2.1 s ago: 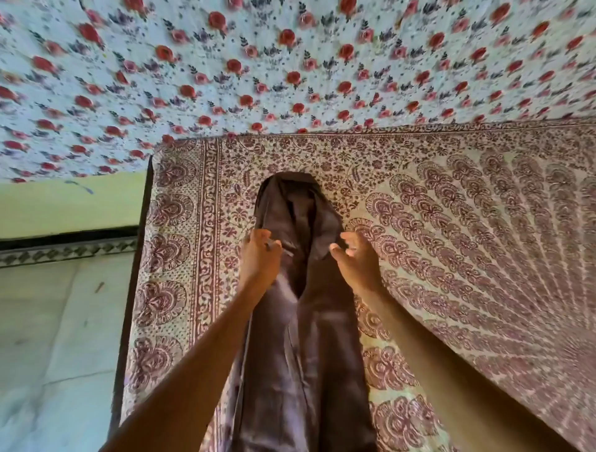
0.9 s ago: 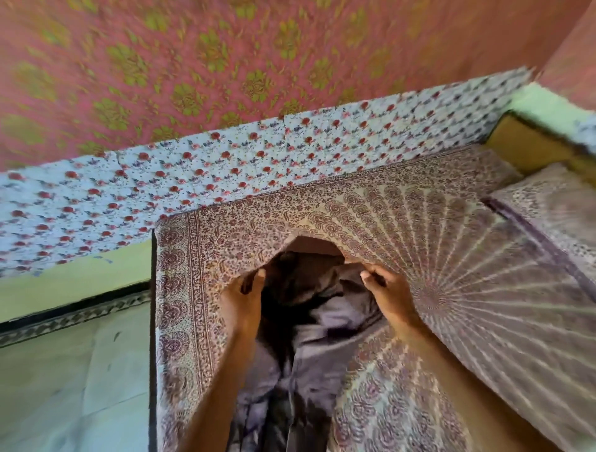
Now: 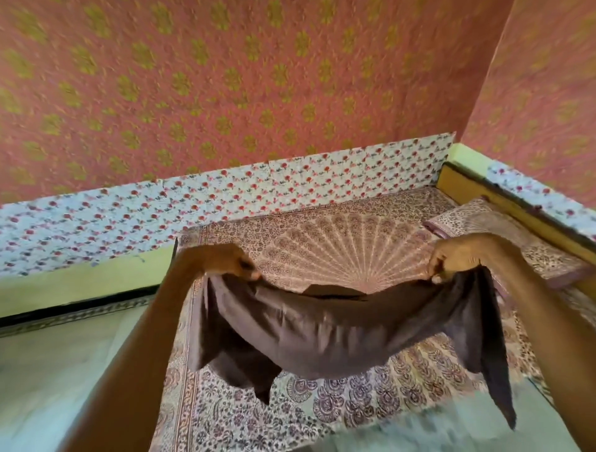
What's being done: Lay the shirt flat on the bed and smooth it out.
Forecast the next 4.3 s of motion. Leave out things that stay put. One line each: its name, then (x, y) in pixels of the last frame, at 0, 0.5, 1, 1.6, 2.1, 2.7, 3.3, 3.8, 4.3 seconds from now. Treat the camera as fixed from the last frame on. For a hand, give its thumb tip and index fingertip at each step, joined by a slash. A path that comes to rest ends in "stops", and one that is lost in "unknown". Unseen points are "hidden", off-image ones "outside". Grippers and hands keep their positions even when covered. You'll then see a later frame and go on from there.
dark brown long-sleeved shirt: (335, 340) (324, 321) (319, 313) (328, 273) (328, 278) (327, 276) (326, 272) (330, 279) (324, 274)
left hand: (263, 276)/(262, 278) (277, 246)/(273, 249) (291, 256)/(291, 258) (294, 231)/(295, 232) (307, 242)/(296, 234) (318, 232)/(309, 233) (315, 234)/(313, 226) (345, 254)/(343, 242) (304, 238)/(295, 234)
right hand: (437, 281)/(431, 285) (389, 257)/(388, 254) (363, 262)/(364, 264) (364, 233)/(363, 232) (357, 243)/(365, 237) (331, 236)/(339, 235) (338, 233)/(343, 232) (367, 241)/(372, 243) (323, 241)/(321, 239)

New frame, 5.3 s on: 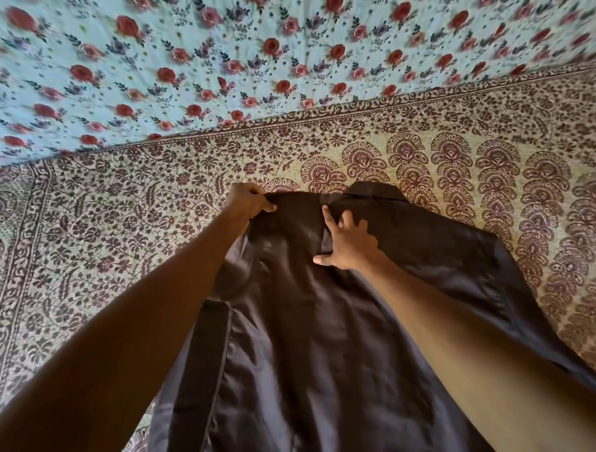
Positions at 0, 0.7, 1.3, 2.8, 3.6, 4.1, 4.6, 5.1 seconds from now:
dark brown long-sleeved shirt: (354, 336) (372, 369) (364, 424) outside outside outside outside outside
left hand: (276, 211)/(268, 201) (331, 281)/(324, 251) outside outside outside outside outside outside
right hand: (312, 261)/(325, 207) (432, 321)/(438, 295) outside outside outside outside outside outside

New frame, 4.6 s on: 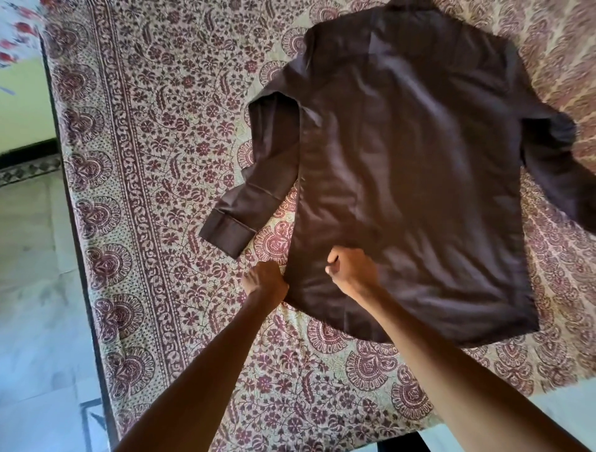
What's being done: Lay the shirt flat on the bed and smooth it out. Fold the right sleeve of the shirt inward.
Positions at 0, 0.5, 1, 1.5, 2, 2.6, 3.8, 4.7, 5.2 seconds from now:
dark brown long-sleeved shirt: (410, 177) (412, 179) (410, 181) (421, 185) (421, 181) (417, 164) (442, 133) (451, 114) (459, 104)
left hand: (283, 281)/(270, 266) (306, 275)/(307, 265) (332, 324)/(338, 291) (430, 264)/(429, 233) (434, 219)/(424, 219) (449, 163)/(433, 138) (531, 76)/(511, 56) (562, 95)/(562, 78) (549, 105)/(558, 76)
right hand: (329, 268)/(330, 261) (340, 306)/(340, 274) (411, 323)/(420, 280) (469, 257)/(470, 230) (503, 188)/(500, 184) (512, 129)/(514, 112) (579, 133)/(587, 128) outside unknown

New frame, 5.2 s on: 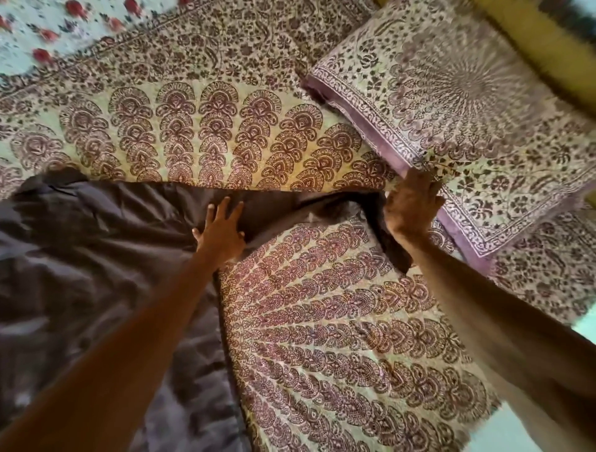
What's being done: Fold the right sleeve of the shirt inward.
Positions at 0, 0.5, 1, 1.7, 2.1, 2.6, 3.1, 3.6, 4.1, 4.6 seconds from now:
dark brown long-sleeved shirt: (93, 308) (111, 291) (117, 287) (139, 282) (140, 282) (89, 307) (132, 274) (196, 257) (107, 317) (107, 317)
left hand: (242, 235)/(241, 201) (244, 238)/(240, 201) (253, 237)/(243, 201) (281, 246)/(248, 203) (281, 257)/(248, 202) (190, 239)/(183, 209) (200, 248)/(189, 209) (313, 242)/(294, 209) (255, 266)/(253, 244) (36, 379)/(32, 354)

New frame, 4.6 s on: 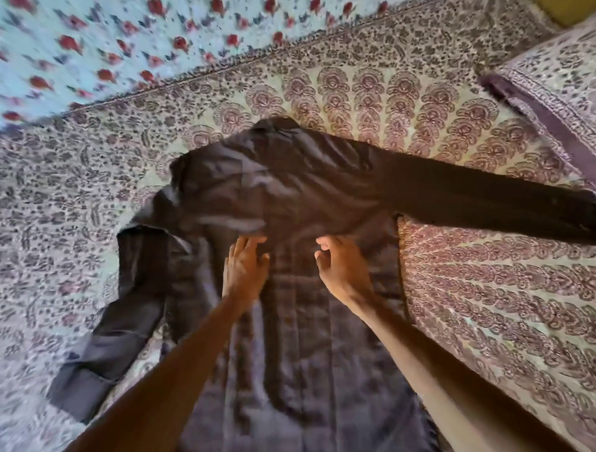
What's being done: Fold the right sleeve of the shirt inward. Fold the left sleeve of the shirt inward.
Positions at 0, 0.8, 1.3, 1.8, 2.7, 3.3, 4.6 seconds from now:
dark brown long-sleeved shirt: (284, 280) (272, 248) (273, 239) (270, 234) (252, 234) (182, 236) (163, 213)
left hand: (265, 259)/(263, 240) (155, 187)/(156, 182) (182, 180)/(188, 197) (165, 168)/(181, 182) (43, 223)/(33, 238) outside outside
right hand: (319, 251)/(318, 242) (191, 199)/(195, 186) (195, 199)/(199, 177) (182, 205)/(193, 174) (181, 206)/(183, 179) (102, 244)/(101, 235) (50, 237)/(45, 235)

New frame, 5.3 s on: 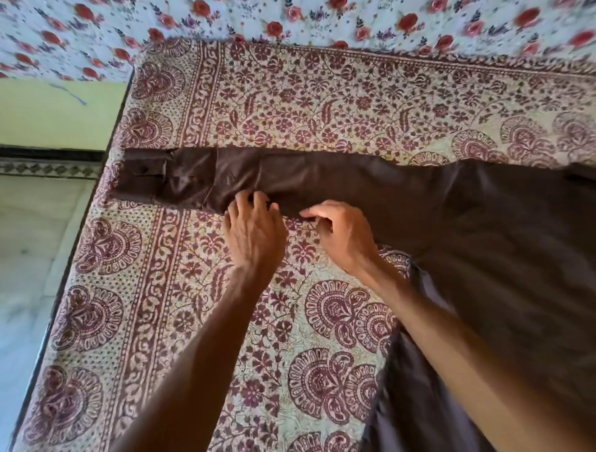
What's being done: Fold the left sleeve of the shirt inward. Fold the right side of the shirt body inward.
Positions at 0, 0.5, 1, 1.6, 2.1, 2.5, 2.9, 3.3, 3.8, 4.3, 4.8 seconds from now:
dark brown long-sleeved shirt: (503, 280) (545, 300) (530, 283) (451, 233) (441, 232) (458, 249) (463, 242) (577, 341) (577, 341) (583, 355) outside
left hand: (271, 206)/(263, 201) (412, 198)/(415, 170) (366, 180)/(349, 150) (222, 165)/(204, 143) (218, 181)/(207, 142) (295, 186)/(278, 158) (212, 177)/(190, 150) (282, 213)/(283, 180) (368, 254)/(371, 230) (431, 264)/(415, 269) (558, 326)/(548, 324)
right hand: (321, 220)/(304, 211) (444, 205)/(455, 166) (434, 189)/(449, 170) (302, 187)/(321, 161) (326, 184)/(336, 161) (357, 194)/(374, 170) (324, 202)/(334, 172) (371, 210)/(374, 190) (469, 226)/(465, 213) (465, 173)/(461, 163) (594, 201)/(583, 199)

